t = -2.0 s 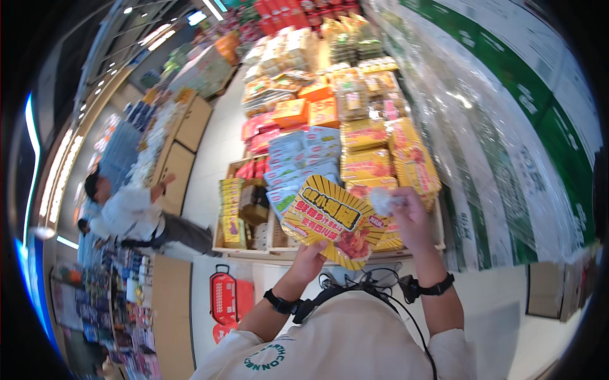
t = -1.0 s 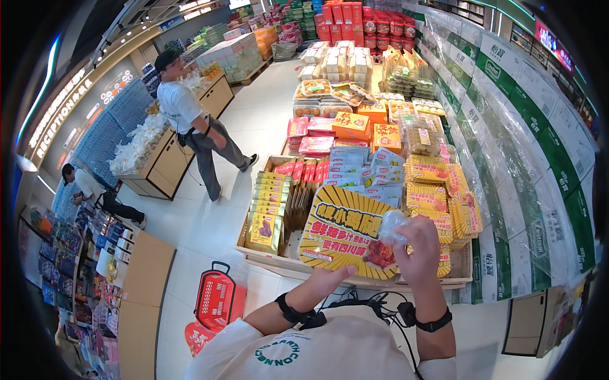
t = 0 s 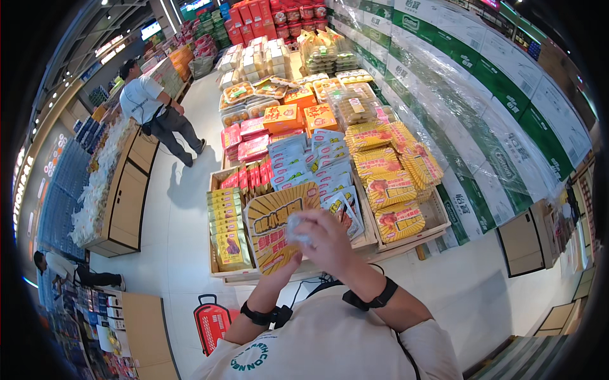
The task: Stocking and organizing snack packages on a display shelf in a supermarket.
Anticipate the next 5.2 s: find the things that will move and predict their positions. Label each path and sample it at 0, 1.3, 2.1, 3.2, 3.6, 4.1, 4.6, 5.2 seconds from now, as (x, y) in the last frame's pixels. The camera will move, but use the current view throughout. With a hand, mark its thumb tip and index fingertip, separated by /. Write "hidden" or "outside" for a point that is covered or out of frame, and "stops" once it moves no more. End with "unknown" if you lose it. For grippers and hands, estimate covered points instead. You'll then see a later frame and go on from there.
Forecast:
yellow snack tray package: (281, 226) (378, 259) outside (371, 347) (372, 352) (365, 345) (384, 326) (385, 325)
crumpled white wipe: (299, 230) (415, 266) (442, 281) (415, 342) (382, 344) (414, 308) (449, 305) (447, 301)
left hand: (300, 257)/(289, 232) (364, 289)/(362, 264) (305, 376)/(325, 351) (364, 335)/(388, 320) outside/(349, 339) outside/(327, 348) (346, 372)/(351, 314) (400, 356)/(385, 318)
right hand: (301, 242)/(299, 230) (415, 276)/(417, 268) (442, 285)/(444, 279) (413, 344)/(418, 343) (388, 344)/(386, 346) (411, 314)/(418, 310) (442, 311)/(453, 300) (439, 311)/(449, 297)

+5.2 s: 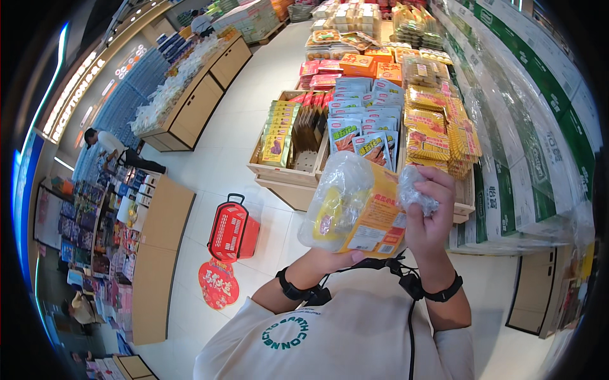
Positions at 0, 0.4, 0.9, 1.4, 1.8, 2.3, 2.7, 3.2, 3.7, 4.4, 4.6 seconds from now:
yellow snack tray package: (355, 206) (348, 220) (338, 209) (323, 217) (292, 225) (304, 218) (292, 220) (225, 239) (216, 259) (312, 226) (343, 242)
crumpled white wipe: (416, 191) (384, 205) (345, 226) (330, 214) (305, 223) (286, 252) (288, 253) (254, 246) (219, 229) hidden hidden
left hand: (354, 249)/(360, 207) (355, 247)/(355, 210) (350, 246)/(344, 214) (329, 244)/(309, 212) (301, 244)/(287, 221) (273, 220)/(296, 210) (276, 219)/(280, 208) (202, 239)/(210, 225) (195, 260)/(197, 247) (289, 216)/(301, 213) (321, 232)/(330, 226)
right hand: (406, 199)/(418, 186) (375, 216)/(385, 203) (346, 238)/(343, 227) (336, 224)/(332, 212) (314, 231)/(310, 220) (292, 252)/(284, 247) (294, 255)/(286, 251) (258, 250)/(248, 244) (221, 237)/(219, 229) (342, 198)/(335, 190) (362, 191)/(357, 183)

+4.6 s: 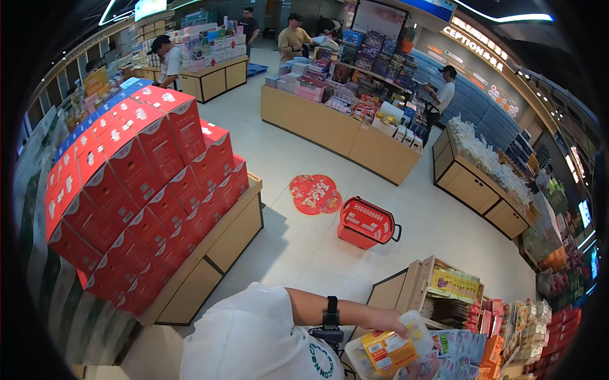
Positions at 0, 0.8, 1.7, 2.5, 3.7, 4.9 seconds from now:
yellow snack tray package: (390, 350) (411, 346) outside (443, 316) (429, 349) (433, 376)
crumpled white wipe: hidden outside outside (408, 364) (386, 371) outside
left hand: (405, 336)/(402, 340) (408, 316)/(412, 324) (413, 367)/(407, 370) (432, 313)/(433, 315) (425, 338)/(442, 331) (439, 349)/(433, 351)
right hand: (419, 362)/(426, 359) (406, 379)/(415, 377) outside (407, 364)/(414, 363) (410, 366)/(409, 362) outside

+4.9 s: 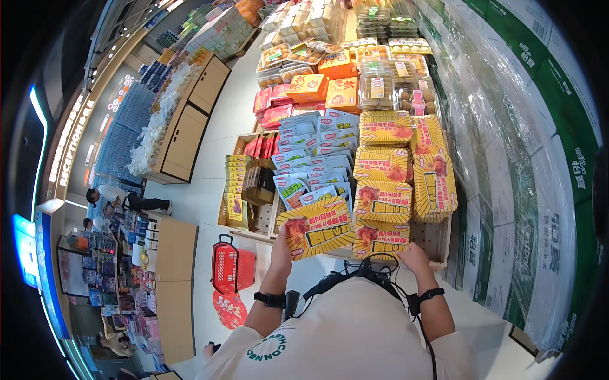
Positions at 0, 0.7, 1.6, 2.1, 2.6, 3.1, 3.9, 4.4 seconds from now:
yellow snack tray package: (316, 228) (328, 198) (377, 198) stops
yellow snack tray package: (382, 239) (391, 247) (430, 256) (307, 256) (285, 267) (269, 292) (231, 297) (232, 286)
crumpled white wipe: (403, 260) (416, 280) (440, 302) (378, 220) (293, 254) (245, 303) (224, 289) (227, 315)
left hand: (282, 226)/(294, 222) (304, 188)/(316, 190) (341, 204)/(343, 197) (285, 260)/(294, 248) (265, 269)/(272, 254) (240, 290)/(254, 279) (210, 302)/(218, 288) (211, 298)/(220, 285)
right hand: (397, 252)/(408, 252) (414, 265)/(419, 268) (450, 283)/(451, 284) (368, 211)/(377, 212) (297, 263)/(298, 255) (247, 303)/(244, 298) (230, 293)/(226, 285) (233, 318)/(228, 312)

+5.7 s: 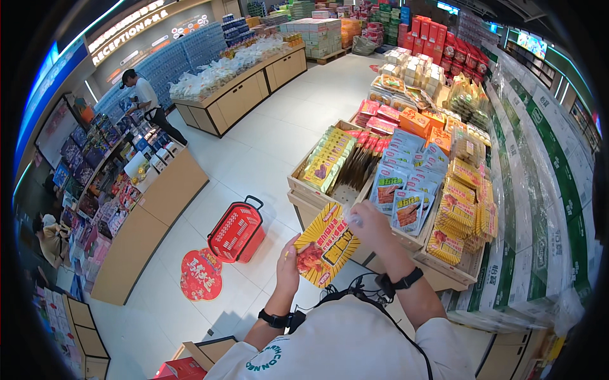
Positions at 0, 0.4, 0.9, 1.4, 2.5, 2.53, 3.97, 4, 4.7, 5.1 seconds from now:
yellow snack tray package: (326, 245) (312, 236) (299, 235) (302, 229) (302, 288) (303, 288) (297, 257) (298, 255) (420, 237) (454, 249)
crumpled white wipe: (354, 219) (320, 242) (339, 241) (321, 262) (322, 264) (322, 264) (356, 255) (362, 249) (445, 271) (460, 280)
left hand: (293, 245)/(301, 234) (279, 244)/(287, 233) (272, 244)/(285, 235) (283, 240)/(297, 230) (297, 266)/(315, 255) (297, 266)/(316, 255) (288, 252)/(301, 254) (285, 250)/(300, 254) (392, 234)/(394, 235) (443, 238)/(439, 234)
right hand: (346, 227)/(349, 220) (324, 255)/(321, 243) (336, 246)/(338, 236) (323, 268)/(321, 259) (323, 268)/(323, 258) (323, 272)/(322, 261) (353, 261)/(352, 257) (367, 253)/(367, 251) (452, 256)/(443, 262) (457, 265)/(450, 265)

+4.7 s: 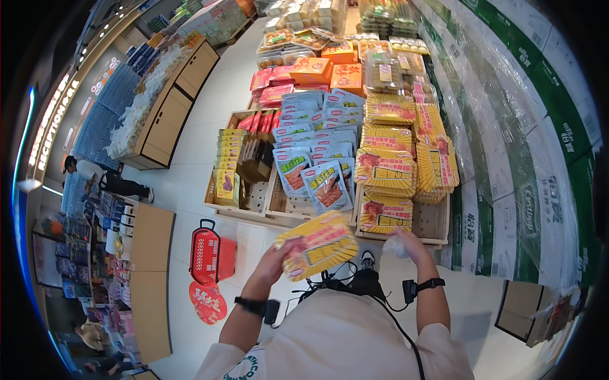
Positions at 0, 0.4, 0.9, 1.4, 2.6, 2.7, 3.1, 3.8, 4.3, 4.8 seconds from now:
yellow snack tray package: (317, 245) (389, 229) (391, 166) (389, 169) (388, 170) (388, 170) (388, 170) hidden hidden hidden
yellow snack tray package: (386, 215) (386, 215) (386, 215) (386, 215) (359, 232) (340, 237) (277, 291) (250, 367) (241, 344) (249, 345)
crumpled white wipe: (395, 247) (416, 256) (417, 217) (407, 248) (395, 247) (395, 250) (341, 252) outside (236, 372) (235, 363)
left hand: (291, 244)/(300, 239) (369, 218)/(367, 210) (358, 161)/(354, 159) (360, 162)/(346, 159) (313, 232)/(307, 229) (305, 241)/(304, 235) (258, 313)/(258, 297) outside/(241, 379) (239, 368)/(235, 360) (246, 366)/(245, 361)
right hand: (398, 226)/(391, 235) (407, 239)/(401, 237) (416, 200)/(410, 197) (403, 234)/(406, 237) (385, 235)/(384, 236) (373, 239)/(371, 238) (332, 241)/(335, 243) (248, 379)/outside (245, 370)/(240, 372) (241, 361)/(230, 359)

